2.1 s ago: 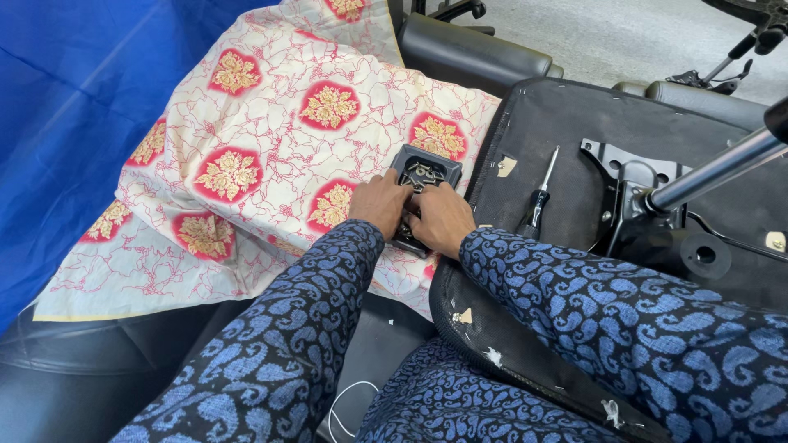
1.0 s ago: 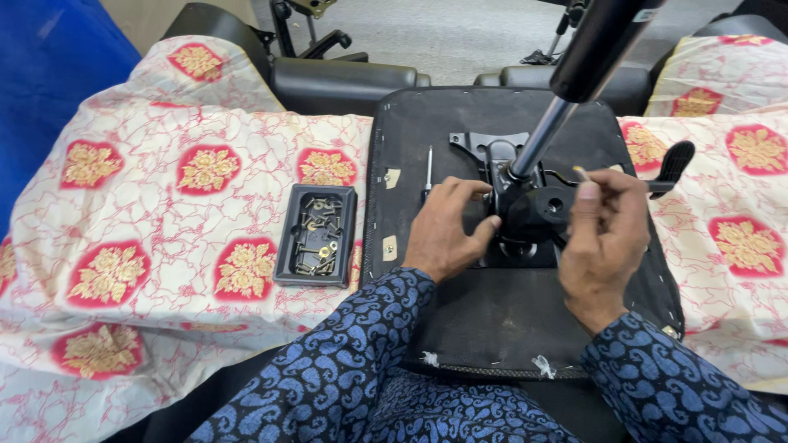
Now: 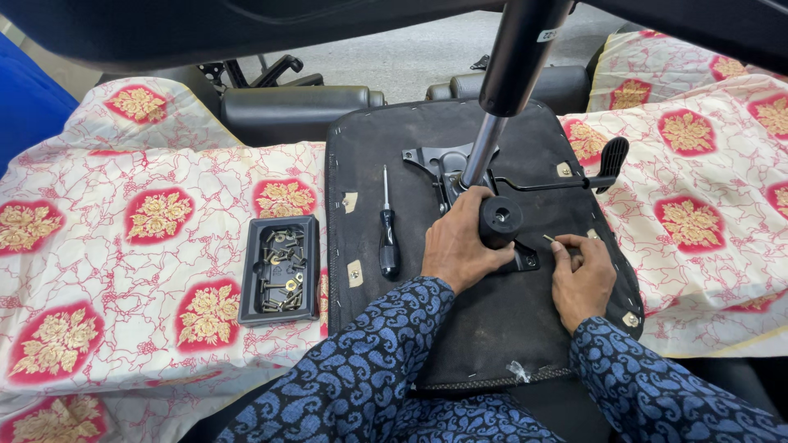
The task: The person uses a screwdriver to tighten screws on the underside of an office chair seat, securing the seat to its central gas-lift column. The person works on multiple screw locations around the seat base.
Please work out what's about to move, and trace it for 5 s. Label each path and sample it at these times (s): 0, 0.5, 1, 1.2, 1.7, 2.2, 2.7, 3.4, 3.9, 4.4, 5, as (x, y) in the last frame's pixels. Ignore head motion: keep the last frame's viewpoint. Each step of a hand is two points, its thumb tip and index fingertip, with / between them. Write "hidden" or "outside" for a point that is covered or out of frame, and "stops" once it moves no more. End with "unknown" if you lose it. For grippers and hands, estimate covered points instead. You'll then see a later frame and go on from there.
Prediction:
black-handled screwdriver: (388, 223) (388, 223) (388, 223) (388, 223) (373, 216) (389, 234) (524, 229) (609, 222) (601, 218) (598, 219) (585, 210)
brass screw: (549, 239) (531, 260) (527, 257) (532, 253) (530, 255) (530, 255) (530, 255) (529, 252) stops
left hand: (511, 246)/(491, 198) (507, 244)/(485, 195) (508, 250)/(484, 192) (469, 246)/(457, 189) (378, 231)/(360, 231) (385, 228)/(388, 234) (467, 233)/(483, 245) (534, 265)/(525, 240) (535, 254)/(528, 246) stops
right hand: (557, 245)/(561, 243) (540, 263)/(541, 258) (525, 253)/(534, 250) (534, 240)/(539, 239) (434, 223)/(435, 226) (392, 285)/(394, 239) (571, 199)/(579, 185) (623, 194)/(678, 170) (608, 192)/(661, 164) (603, 199)/(652, 171) (596, 200)/(619, 152)

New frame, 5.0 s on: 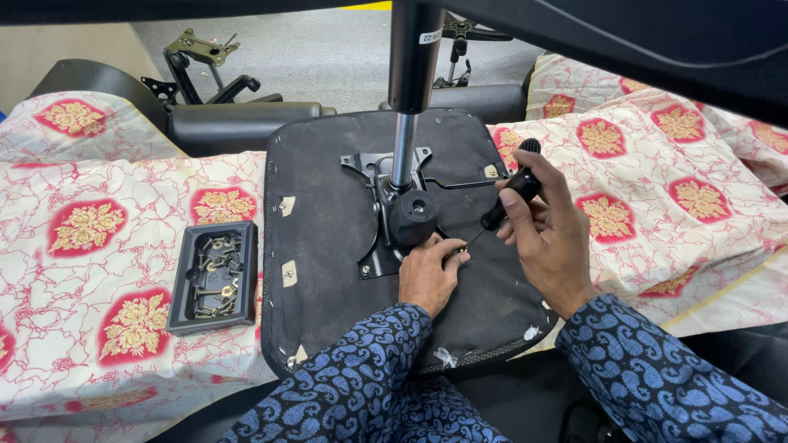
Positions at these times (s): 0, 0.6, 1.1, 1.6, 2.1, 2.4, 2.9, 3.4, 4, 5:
right hand: (504, 199)/(520, 155) (506, 183)/(519, 149) (500, 182)/(515, 144) (499, 179)/(512, 141) (511, 175)/(520, 144) (519, 179)/(520, 143) (508, 172)/(509, 138) (511, 169)/(507, 139) (522, 166)/(516, 134) (517, 168)/(516, 137)

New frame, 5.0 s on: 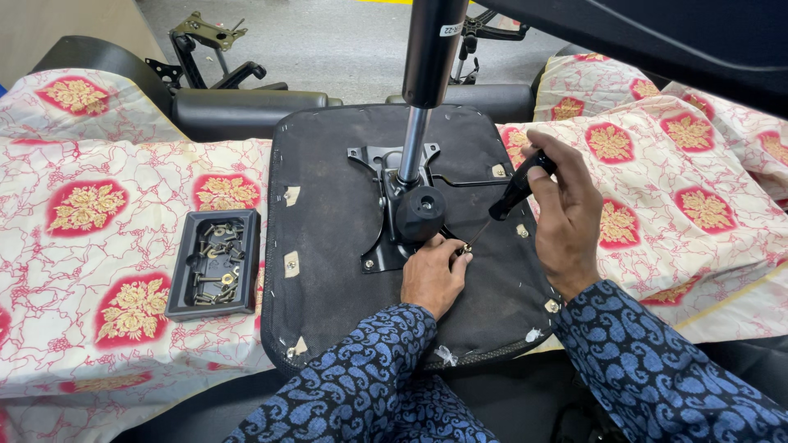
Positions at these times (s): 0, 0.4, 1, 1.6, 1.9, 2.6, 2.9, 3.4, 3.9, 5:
right hand: (527, 168)/(528, 136) (513, 163)/(520, 140) (538, 163)/(522, 133) (529, 164)/(526, 137) (514, 170)/(525, 144) (537, 164)/(530, 140) (521, 167)/(525, 144) (532, 175)/(535, 139) (532, 175)/(539, 138) (543, 176)/(540, 135)

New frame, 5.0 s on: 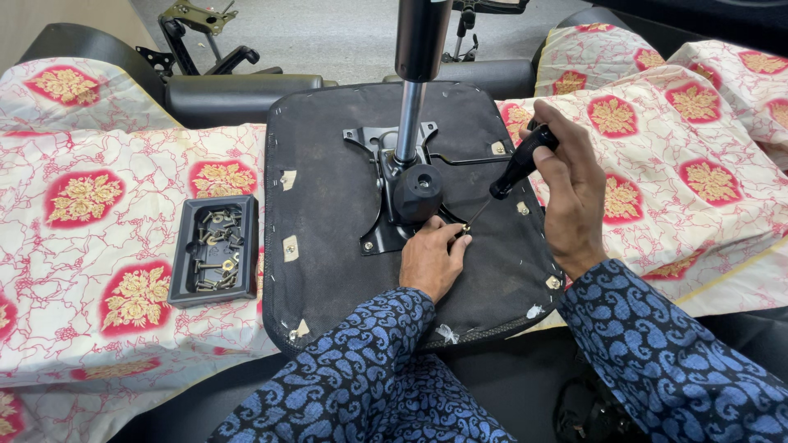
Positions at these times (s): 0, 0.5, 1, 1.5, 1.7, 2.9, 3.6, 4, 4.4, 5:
right hand: (543, 149)/(539, 107) (525, 151)/(532, 123) (521, 150)/(531, 123) (523, 149)/(531, 115) (523, 148)/(529, 119) (521, 151)/(531, 120) (536, 153)/(540, 112) (509, 156)/(519, 128) (524, 150)/(534, 110) (525, 160)/(531, 117)

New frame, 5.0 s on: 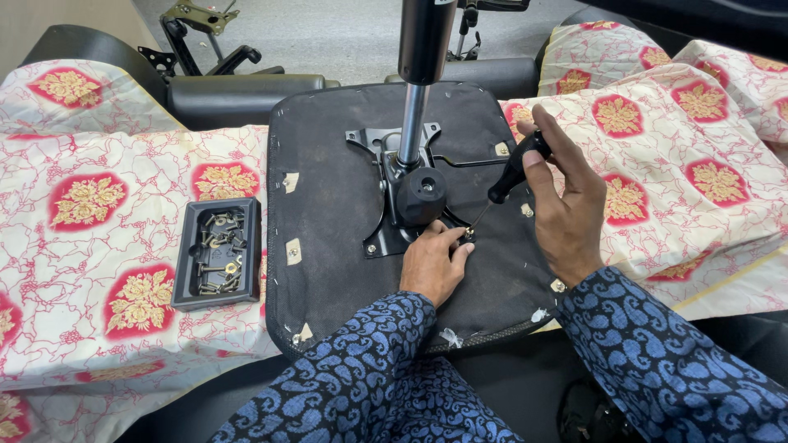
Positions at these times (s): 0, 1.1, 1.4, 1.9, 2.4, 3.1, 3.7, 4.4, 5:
left hand: (470, 247)/(462, 233) (459, 273)/(464, 236) (459, 273)/(463, 235) (458, 267)/(443, 224) (458, 266)/(439, 226) stops
right hand: (529, 161)/(535, 118) (542, 162)/(541, 121) (523, 154)/(530, 122) (535, 153)/(540, 109) (542, 156)/(531, 118) (535, 150)/(537, 115) (542, 149)/(544, 118) (533, 150)/(534, 131) (527, 147)/(531, 128)

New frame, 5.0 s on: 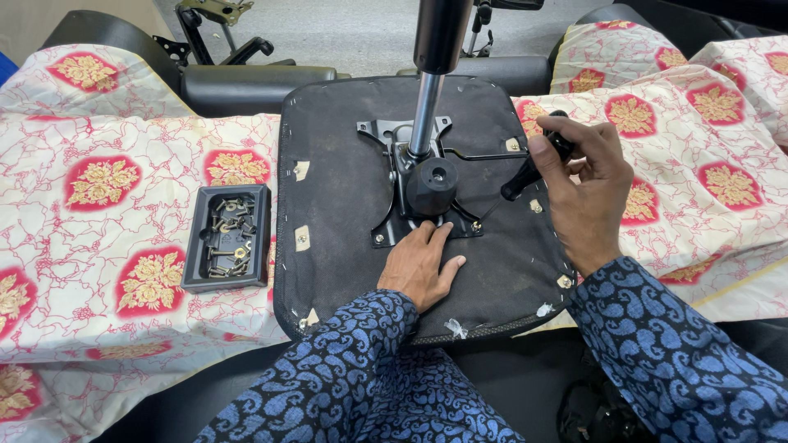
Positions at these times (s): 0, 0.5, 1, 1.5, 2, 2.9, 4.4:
right hand: (536, 140)/(541, 121) (530, 137)/(534, 113) (537, 137)/(532, 115) (534, 133)/(530, 102) (537, 137)/(531, 107) (528, 138)/(535, 119) (533, 142)/(540, 110)

